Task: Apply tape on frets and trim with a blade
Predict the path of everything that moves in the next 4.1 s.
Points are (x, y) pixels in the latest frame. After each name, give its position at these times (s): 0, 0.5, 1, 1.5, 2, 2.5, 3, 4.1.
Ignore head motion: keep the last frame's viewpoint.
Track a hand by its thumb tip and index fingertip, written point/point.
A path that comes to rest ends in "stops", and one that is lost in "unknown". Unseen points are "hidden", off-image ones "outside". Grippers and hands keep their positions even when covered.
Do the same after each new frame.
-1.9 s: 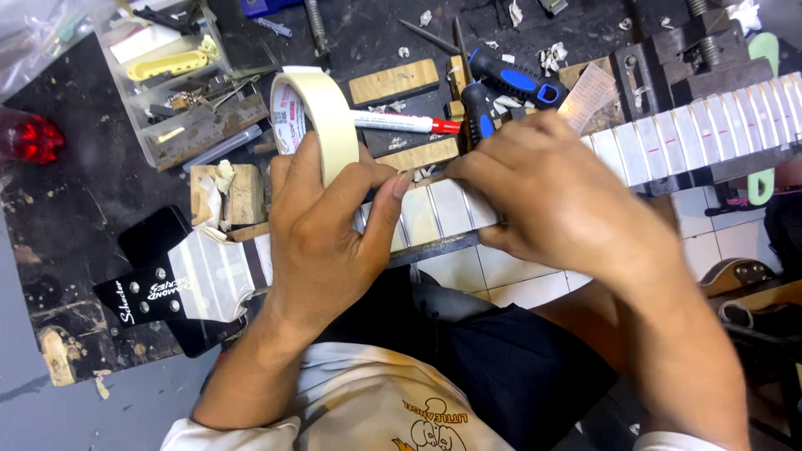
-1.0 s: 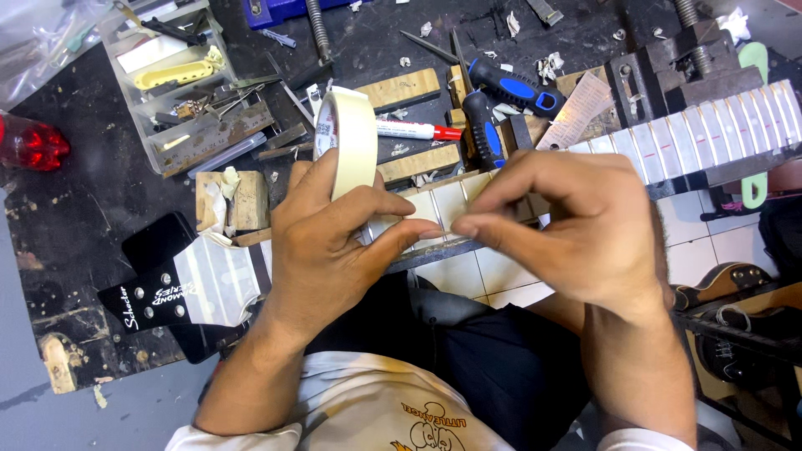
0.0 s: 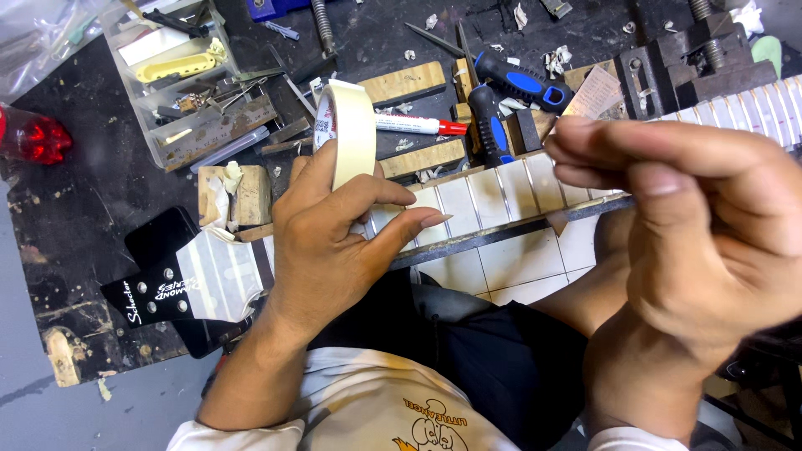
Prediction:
roll of masking tape: (346, 135) (344, 134) (344, 130) (341, 127) (339, 123) (187, 154) (198, 174) (289, 194)
left hand: (441, 216)/(404, 199) (440, 214)/(404, 200) (425, 188)/(414, 192) (424, 180)/(413, 186) (422, 180)/(412, 178) (271, 206)/(285, 205) (237, 218)/(257, 197) (325, 272)/(326, 267)
right hand: (638, 158)/(620, 139) (626, 143)/(647, 140) (534, 216)/(561, 135) (501, 230)/(510, 155) (602, 229)/(632, 192) (445, 284)/(443, 277) (401, 277)/(399, 272) (376, 333)/(355, 278)

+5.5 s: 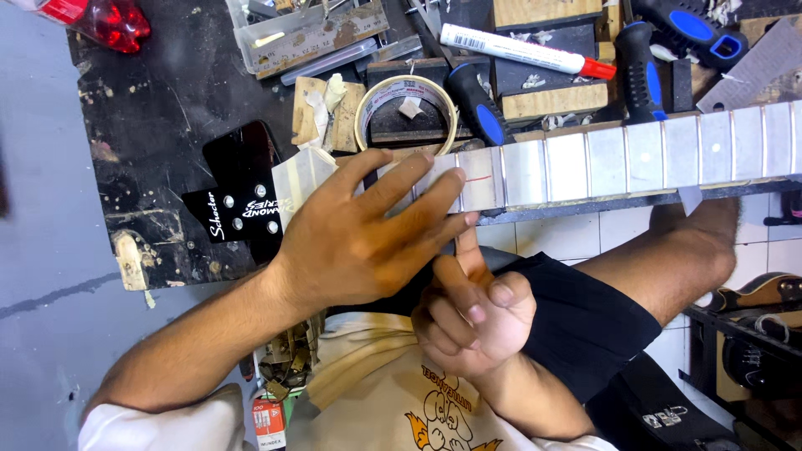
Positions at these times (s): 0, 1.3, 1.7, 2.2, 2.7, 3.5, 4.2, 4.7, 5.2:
left hand: (465, 224)/(457, 210) (444, 247)/(467, 233) (465, 234)/(467, 219) (468, 236)/(482, 213) (477, 245)/(486, 231) (495, 283)/(492, 251) (488, 271)/(487, 237) (497, 242)/(493, 249) (485, 216)/(487, 226)
right hand: (497, 293)/(469, 220) (451, 329)/(475, 242) (475, 337)/(468, 230) (509, 306)/(470, 233) (499, 310)/(472, 229) (494, 328)/(481, 233) (462, 351)/(480, 236) (522, 339)/(511, 289) (535, 347)/(509, 314)

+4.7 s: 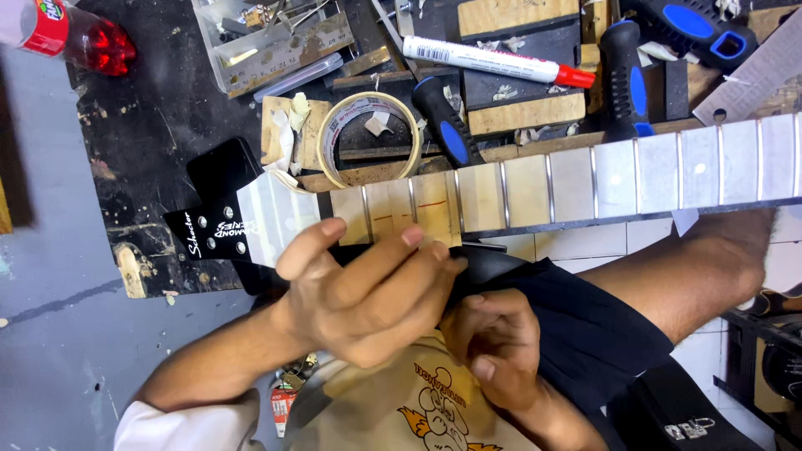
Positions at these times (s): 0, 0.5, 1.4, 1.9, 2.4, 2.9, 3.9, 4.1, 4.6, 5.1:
masking tape strip with red line: (435, 205) (436, 203) (429, 178) (418, 121) (443, 131) (452, 308) (306, 204) (377, 211) (347, 217) hidden
plain masking tape strip: hidden hidden hidden hidden hidden hidden (390, 368) (443, 322) (450, 300) (440, 327)
left hand: (444, 266)/(441, 272) (431, 238)/(439, 247) (436, 168)/(409, 176) (428, 91)/(417, 83) (436, 112)/(404, 97) (479, 377)/(452, 331) (264, 211)/(245, 229) (335, 255)/(328, 243) (346, 316)/(335, 270) (415, 302)/(447, 268)
right hand: (481, 362)/(474, 308) (493, 371)/(471, 334) (492, 398)/(470, 366) (505, 400)/(488, 373) (523, 382)/(512, 363) (460, 333)/(480, 316) (405, 401)/(404, 392) (442, 357)/(456, 351) (466, 326)/(489, 309) (479, 355)/(512, 343)

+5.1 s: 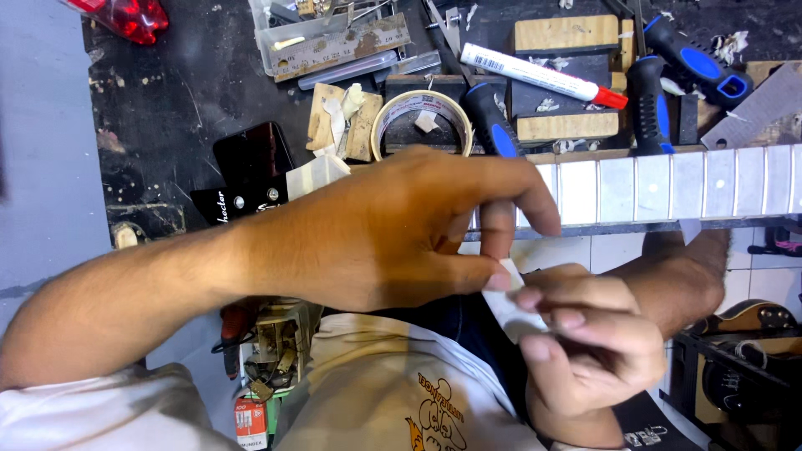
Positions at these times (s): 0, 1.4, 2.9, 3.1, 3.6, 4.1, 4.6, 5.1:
metal cutter blade: (690, 231) (690, 231) (690, 231) (690, 231) (677, 302) (497, 206) (491, 209) (519, 307)
plain masking tape strip: (514, 304) (485, 203) (489, 201) (485, 203) (478, 204) (482, 201) (486, 200) (486, 213)
left hand: (509, 275)/(545, 244) (502, 156)/(500, 129) (495, 141)/(485, 142) (502, 151)/(472, 167) (488, 150)/(443, 176) (492, 145)/(455, 177) (492, 155)/(458, 175) (488, 192)/(476, 182)
right hand: (535, 335)/(571, 323) (495, 237)/(535, 226) (625, 327)/(659, 245) (727, 249)/(721, 261) (686, 321)/(706, 296) (515, 226)/(521, 201) (514, 238)/(503, 220) (541, 320)/(533, 308)

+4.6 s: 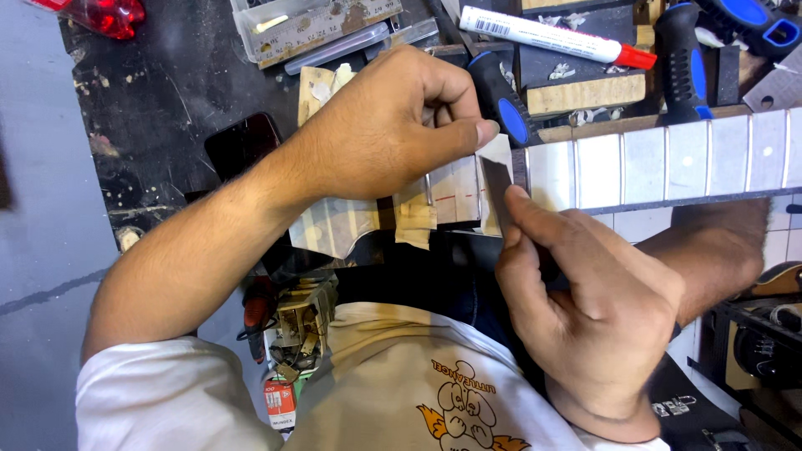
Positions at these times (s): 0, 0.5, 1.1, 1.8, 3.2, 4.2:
metal cutter blade: (499, 192) (535, 300) (520, 256) (534, 269) (584, 180) (657, 266)
plain masking tape strip: (495, 179) (495, 195) (494, 184) stops
left hand: (499, 129)/(462, 154) (494, 173)/(480, 162) (462, 228)/(468, 225) (457, 231)/(458, 230) (460, 57)/(467, 49) (504, 68)/(504, 42)
right hand: (527, 222)/(514, 203) (560, 310)/(550, 297) (542, 269)/(540, 246) (561, 276)/(552, 255) (628, 186)/(625, 168) (677, 271)/(680, 253)

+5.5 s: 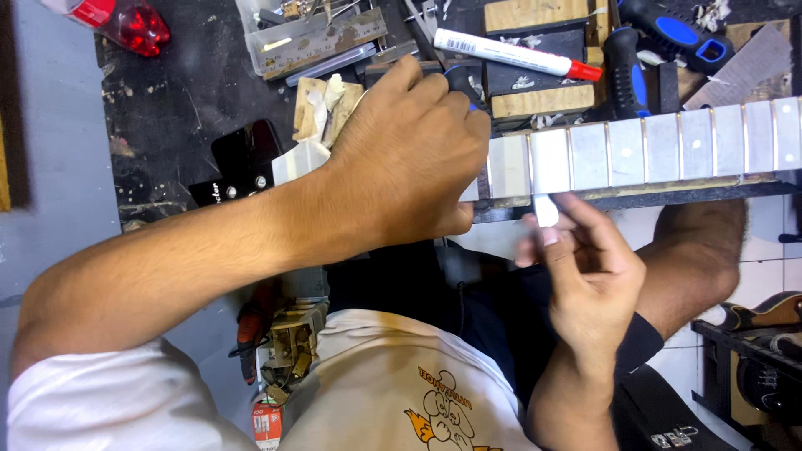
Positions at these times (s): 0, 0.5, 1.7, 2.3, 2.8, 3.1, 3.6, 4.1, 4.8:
masking tape strip with red line: (385, 204) (385, 204) (402, 201) (470, 187) (471, 223) (475, 196) (471, 174) (464, 228) (486, 205)
left hand: (463, 200)/(448, 141) (439, 193)/(429, 118) (404, 178)/(409, 170) (475, 147)/(463, 146) (492, 164)/(477, 176) (499, 153)/(476, 156) (498, 130)/(475, 133) (471, 69)/(455, 85) (483, 209)/(477, 199)
right hand: (549, 228)/(560, 196) (550, 231)/(573, 194) (446, 226)/(433, 219) (459, 222)/(441, 236) (506, 224)/(466, 237) (475, 219)/(468, 234) (477, 206)/(467, 223) (467, 220)/(462, 242) (485, 215)/(488, 240)

